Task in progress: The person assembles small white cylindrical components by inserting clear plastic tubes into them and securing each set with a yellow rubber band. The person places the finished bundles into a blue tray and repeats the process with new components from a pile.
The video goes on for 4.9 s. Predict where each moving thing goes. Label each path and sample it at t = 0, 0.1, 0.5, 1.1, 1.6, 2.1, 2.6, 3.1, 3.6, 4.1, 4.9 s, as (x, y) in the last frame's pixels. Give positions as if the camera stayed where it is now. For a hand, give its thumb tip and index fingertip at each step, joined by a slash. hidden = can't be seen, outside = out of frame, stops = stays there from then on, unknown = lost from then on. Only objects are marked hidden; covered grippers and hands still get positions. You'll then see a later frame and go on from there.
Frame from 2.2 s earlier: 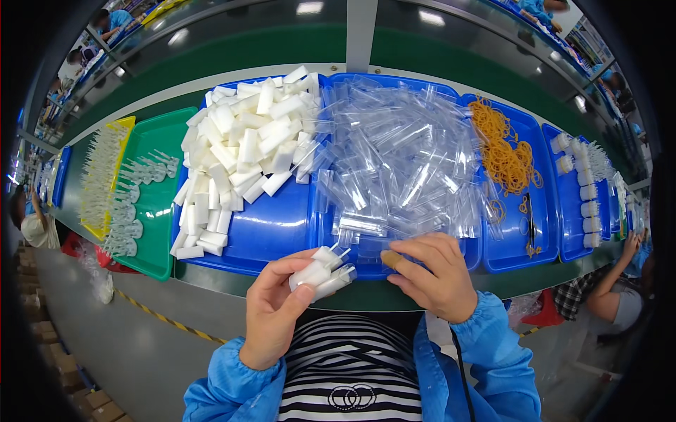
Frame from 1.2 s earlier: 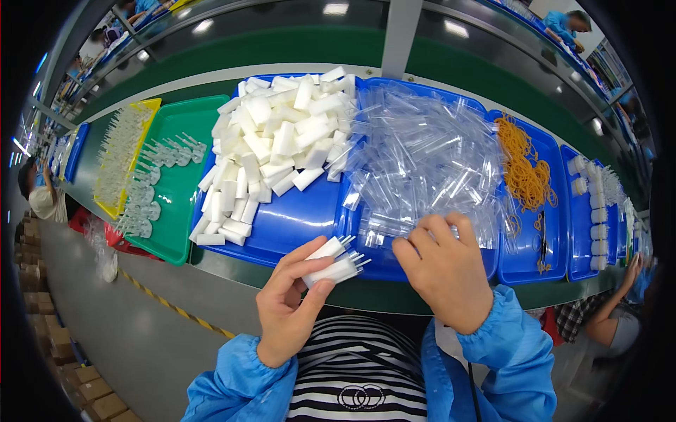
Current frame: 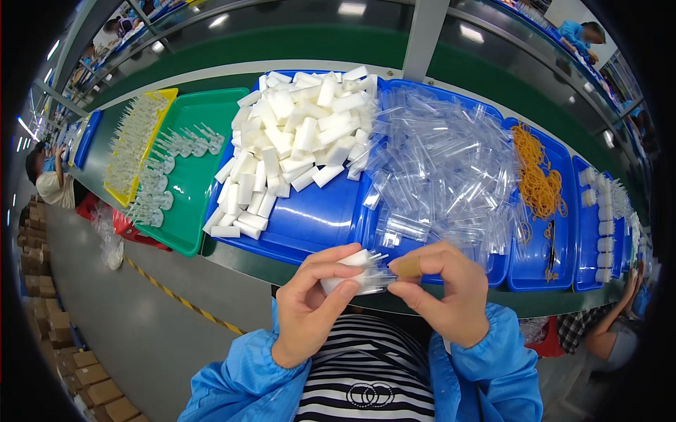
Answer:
bundle of white components: (353, 274) (353, 275) (368, 278) (377, 287) (367, 271) (359, 277) (343, 262) (360, 264) (369, 269) (371, 275) (374, 281)
clear plastic tube: hidden hidden hidden hidden hidden hidden hidden (408, 243) (415, 260) (395, 273) (399, 275)
left hand: (354, 286)/(356, 269) (356, 286)/(357, 270) (369, 299)/(370, 268) (354, 310)/(353, 279) (361, 291)/(356, 255) (357, 292)/(356, 262) (341, 275)/(340, 250) (358, 283)/(360, 253) (367, 288)/(372, 260) (369, 287)/(374, 263) (353, 297)/(352, 255)
right hand: (392, 289)/(400, 270) (389, 297)/(401, 280) (397, 292)/(402, 270) (389, 313)/(406, 289) (374, 301)/(384, 261) (365, 302)/(370, 266) (393, 215)/(389, 182) (406, 250)/(413, 203) (399, 265)/(424, 243) (387, 273)/(414, 256) (383, 275)/(405, 250)

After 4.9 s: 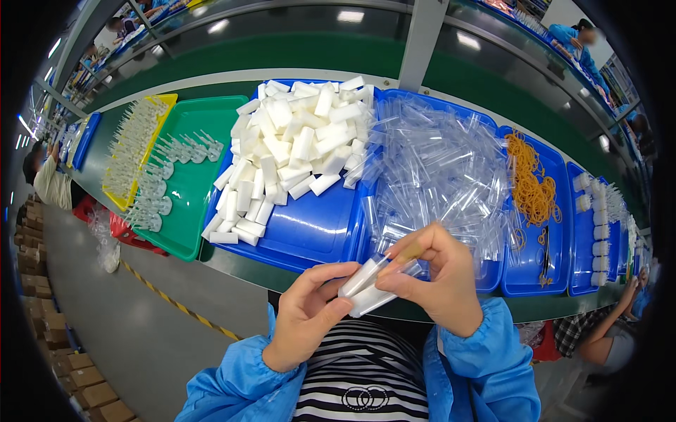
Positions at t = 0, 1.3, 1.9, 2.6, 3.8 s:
bundle of white components: (369, 287) (357, 302) (394, 307) (376, 300) (377, 285)
yellow rubber band: hidden hidden hidden (545, 213) (427, 298)
left hand: (348, 302)/(348, 262) (379, 317)/(387, 287) (410, 341)/(424, 301) (411, 321)/(405, 300) (417, 323)/(398, 297)
right hand: (378, 281)/(399, 256) (364, 327)/(354, 275) (439, 332)/(460, 271) (549, 219)/(553, 215) (448, 320)/(465, 285)

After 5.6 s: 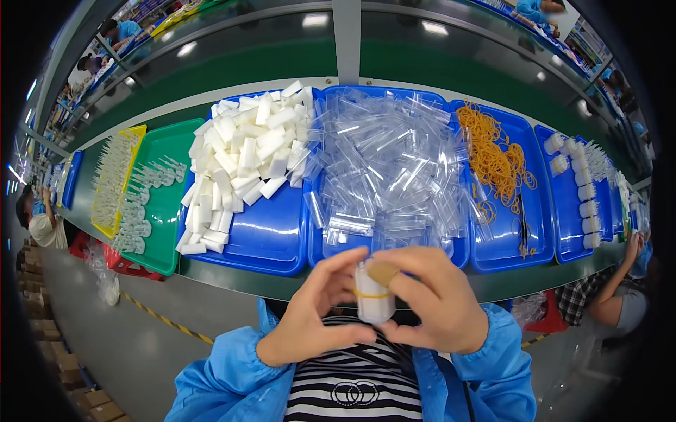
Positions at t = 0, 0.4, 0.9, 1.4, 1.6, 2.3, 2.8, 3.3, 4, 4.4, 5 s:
bundle of white components: (374, 292) (372, 302) (370, 305) (454, 283) (575, 192) (564, 187) (555, 183) stops
yellow rubber band: (373, 294) (372, 301) (370, 303) (451, 282) (568, 192) hidden hidden hidden hidden hidden hidden
pronged plastic holder: hidden hidden hidden hidden hidden hidden (158, 234) (191, 260) (284, 288) (277, 282) (267, 246)
white cylindrical component: hidden hidden hidden hidden hidden hidden hidden (269, 240) (303, 231) (281, 285) (276, 242)
left hand: (373, 334)/(351, 243) (367, 317)/(369, 270) (363, 309)/(377, 277) (393, 333)/(394, 268) (366, 318)/(368, 263) (160, 230)/(150, 224) (161, 242)/(157, 230) (195, 271)/(184, 259) (284, 313)/(281, 302) (280, 304)/(268, 295) (280, 269)/(262, 260)
right hand: (380, 323)/(377, 274) (381, 328)/(385, 276) (386, 328)/(383, 277) (460, 294)/(471, 249) (567, 198)/(580, 188) (549, 215)/(556, 190) (289, 198)/(280, 193) (270, 238)/(265, 220) (308, 218)/(301, 205) (294, 277)/(283, 248) (323, 202)/(319, 178)

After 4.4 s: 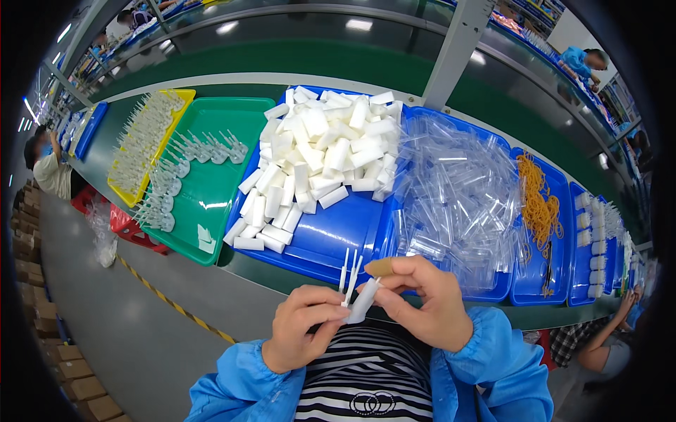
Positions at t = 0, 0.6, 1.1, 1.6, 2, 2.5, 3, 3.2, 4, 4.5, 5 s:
pronged plastic holder: (351, 293) (336, 254) (288, 241) (285, 228) (290, 230) (361, 278) (359, 284) (358, 292) (307, 254) (340, 275) (339, 277)
white cylindrical component: (364, 299) (347, 251) (291, 232) (289, 220) (295, 223) (378, 280) hidden hidden hidden hidden hidden
white cylindrical component: hidden hidden hidden hidden hidden (383, 243) (373, 281) (363, 293) (314, 252) hidden hidden
white cylindrical component: hidden hidden hidden hidden hidden hidden hidden hidden hidden (350, 245) (346, 269)
left hand: (345, 315)/(345, 307) (342, 278)/(332, 268) (300, 257)/(282, 253) (295, 248)/(279, 241) (299, 249)/(286, 244) (351, 307)/(369, 302) (352, 305)/(360, 298) (351, 302)/(340, 298) (310, 278)/(312, 267) (332, 311)/(352, 297) (334, 302)/(342, 292)
right hand: (380, 292)/(373, 262) (404, 220)/(406, 197) (331, 153)/(320, 115) (356, 246)/(339, 226) (344, 263)/(339, 254) (395, 235)/(394, 221) (386, 279)/(382, 258) (372, 294)/(372, 275) (341, 244)/(337, 236) (363, 235)/(362, 213) (361, 273)/(353, 248)

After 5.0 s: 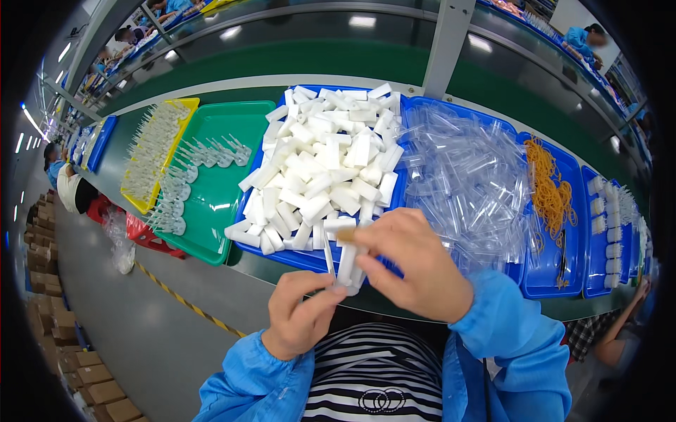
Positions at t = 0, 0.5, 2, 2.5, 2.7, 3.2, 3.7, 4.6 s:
pronged plastic holder: (343, 272) (315, 259) (345, 278) (324, 266) (319, 264) (318, 268) (347, 279) (356, 279)
white cylindrical component: (346, 264) (319, 252) hidden hidden hidden hidden hidden hidden
white cylindrical component: hidden hidden (344, 271) (326, 262) (324, 259) hidden hidden hidden
white cylindrical component: hidden hidden hidden (358, 236) (345, 230) (315, 215) (342, 273) hidden
left hand: (340, 298)/(345, 288) (317, 283)/(312, 271) (341, 301)/(346, 292) (321, 291)/(318, 285) (321, 289)/(318, 280) (318, 296)/(326, 285) (336, 315)/(353, 300) (360, 301)/(358, 267)
right hand: (362, 267)/(352, 243) (351, 229)/(340, 216) (342, 263)/(347, 250) (361, 235)/(355, 224) (365, 244)/(361, 238) (342, 226)/(338, 207) (359, 264)/(351, 246) (375, 303)/(374, 282)

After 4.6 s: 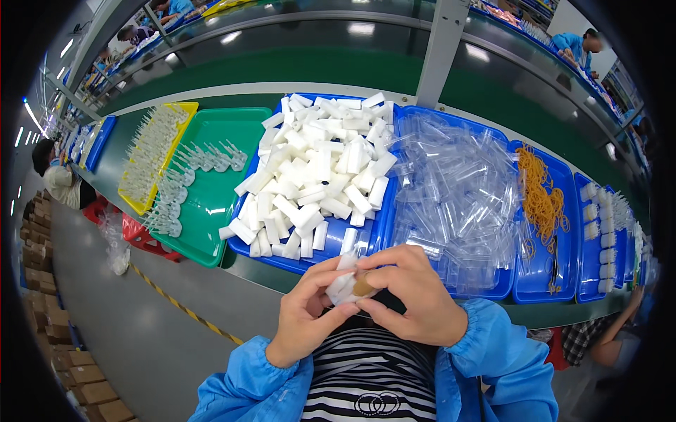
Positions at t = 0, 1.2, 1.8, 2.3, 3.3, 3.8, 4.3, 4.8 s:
pronged plastic holder: (346, 283) (338, 279) (331, 278) (346, 278) (357, 270) (336, 263) (339, 269) (348, 278)
clear plastic tube: hidden (360, 246) (352, 291) (355, 282) hidden hidden hidden hidden
left hand: (350, 304)/(348, 271) (337, 298)/(331, 265) (345, 294)/(334, 264) (352, 293)/(347, 263) (369, 293)/(364, 261) (343, 284)/(337, 256) (345, 286)/(342, 261) (351, 295)/(347, 272)
right hand: (365, 306)/(364, 285) (367, 257)/(369, 214) (353, 298)/(348, 259) (359, 300)/(350, 257) (378, 273)/(387, 285) (391, 259)/(388, 257) (400, 236)/(399, 233) (405, 238)/(396, 225)

